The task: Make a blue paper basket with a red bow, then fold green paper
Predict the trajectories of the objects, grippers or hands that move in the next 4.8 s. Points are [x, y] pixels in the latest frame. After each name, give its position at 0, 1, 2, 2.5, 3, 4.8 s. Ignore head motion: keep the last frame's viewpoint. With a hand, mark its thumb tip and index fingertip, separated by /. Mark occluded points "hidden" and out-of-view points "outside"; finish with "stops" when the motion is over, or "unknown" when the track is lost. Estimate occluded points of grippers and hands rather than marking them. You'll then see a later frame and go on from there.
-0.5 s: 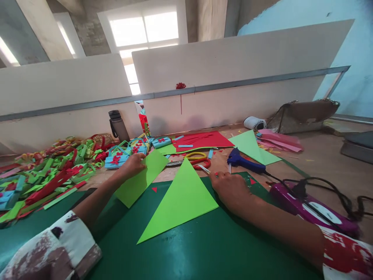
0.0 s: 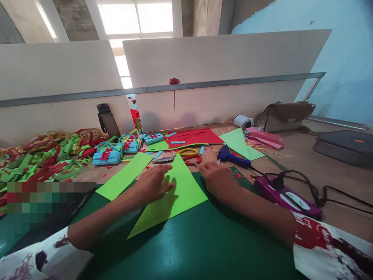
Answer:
creased green paper sheet: [175, 196] [180, 189] [157, 162] [144, 160] [176, 200] [182, 220]
left hand: [173, 184]/[173, 168] [183, 184]/[182, 197] [150, 149]/[152, 146] [149, 146]/[149, 151] [178, 168]/[174, 179] [186, 179]/[178, 191]
right hand: [207, 174]/[200, 171] [193, 169]/[187, 161] [180, 269]/[161, 251] [173, 247]/[161, 228] [199, 160]/[189, 172] [200, 178]/[194, 179]

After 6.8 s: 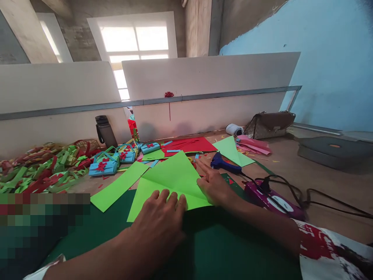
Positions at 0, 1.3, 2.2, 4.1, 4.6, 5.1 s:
creased green paper sheet: [172, 185] [190, 212] hidden [175, 219] [176, 210] [177, 216]
left hand: [181, 224]/[183, 201] [180, 241]/[183, 246] unknown
right hand: [199, 183]/[192, 163] [216, 178]/[218, 189] [211, 178]/[204, 172] [200, 220]/[193, 223] unknown

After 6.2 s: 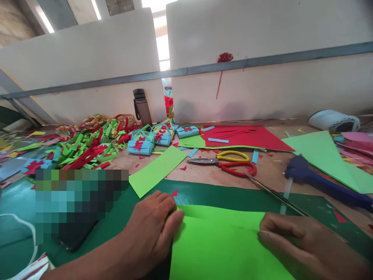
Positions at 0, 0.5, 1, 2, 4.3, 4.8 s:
creased green paper sheet: [221, 245] [221, 251] [218, 254] [247, 258] [235, 246] [235, 247]
left hand: [182, 212]/[180, 223] [172, 190]/[181, 173] [173, 177]/[172, 160] outside/[253, 246] outside/[237, 225] outside/[236, 224]
right hand: [256, 230]/[276, 253] [260, 234]/[277, 256] [260, 232]/[276, 254] [260, 229]/[258, 228] unknown

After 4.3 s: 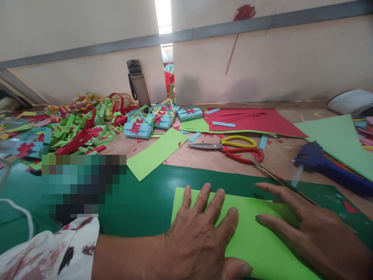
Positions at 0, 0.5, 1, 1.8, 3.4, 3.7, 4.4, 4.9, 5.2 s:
creased green paper sheet: [236, 233] [237, 234] [241, 235] [234, 234] [232, 234] [231, 234] [231, 234] [228, 233] [226, 230]
left hand: [253, 275]/[239, 213] [254, 272]/[239, 211] [252, 279]/[249, 222] [226, 252]/[244, 233] unknown

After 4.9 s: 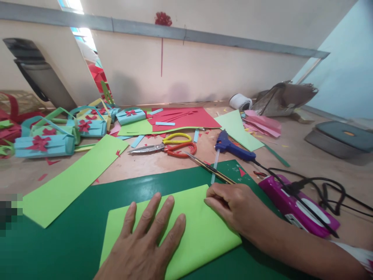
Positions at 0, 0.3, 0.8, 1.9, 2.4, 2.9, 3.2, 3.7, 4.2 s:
creased green paper sheet: [172, 232] [169, 231] [173, 237] [170, 227] [175, 228] [173, 227] [172, 227] [177, 216] [175, 218]
left hand: outside/[183, 221] outside/[195, 233] [182, 266]/[187, 219] [189, 258]/[194, 210] outside/[215, 258] outside/[152, 276] outside/[148, 273] [160, 264]/[170, 225] [167, 271]/[171, 244]
right hand: [209, 196]/[213, 206] [209, 192]/[212, 198] outside/[183, 262] outside/[194, 243] outside/[196, 248] outside/[205, 249] outside/[192, 247] [193, 258]/[177, 237] [190, 267]/[173, 252]

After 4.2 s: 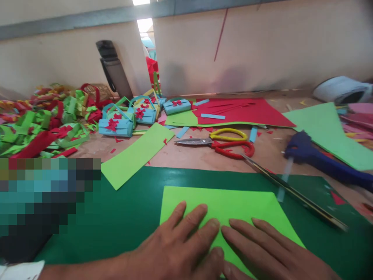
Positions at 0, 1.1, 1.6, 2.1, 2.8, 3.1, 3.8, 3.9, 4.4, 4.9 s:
creased green paper sheet: [224, 226] [222, 231] [217, 231] [222, 242] [198, 206] [197, 205] [198, 205] [198, 204] [200, 205] [206, 192]
left hand: outside/[220, 253] outside unknown
right hand: outside/[221, 262] outside outside outside [236, 224]/[235, 231] [218, 240]/[236, 244] [253, 236]/[284, 251] [261, 236]/[297, 254] [308, 235]/[330, 261] [239, 216]/[245, 224]

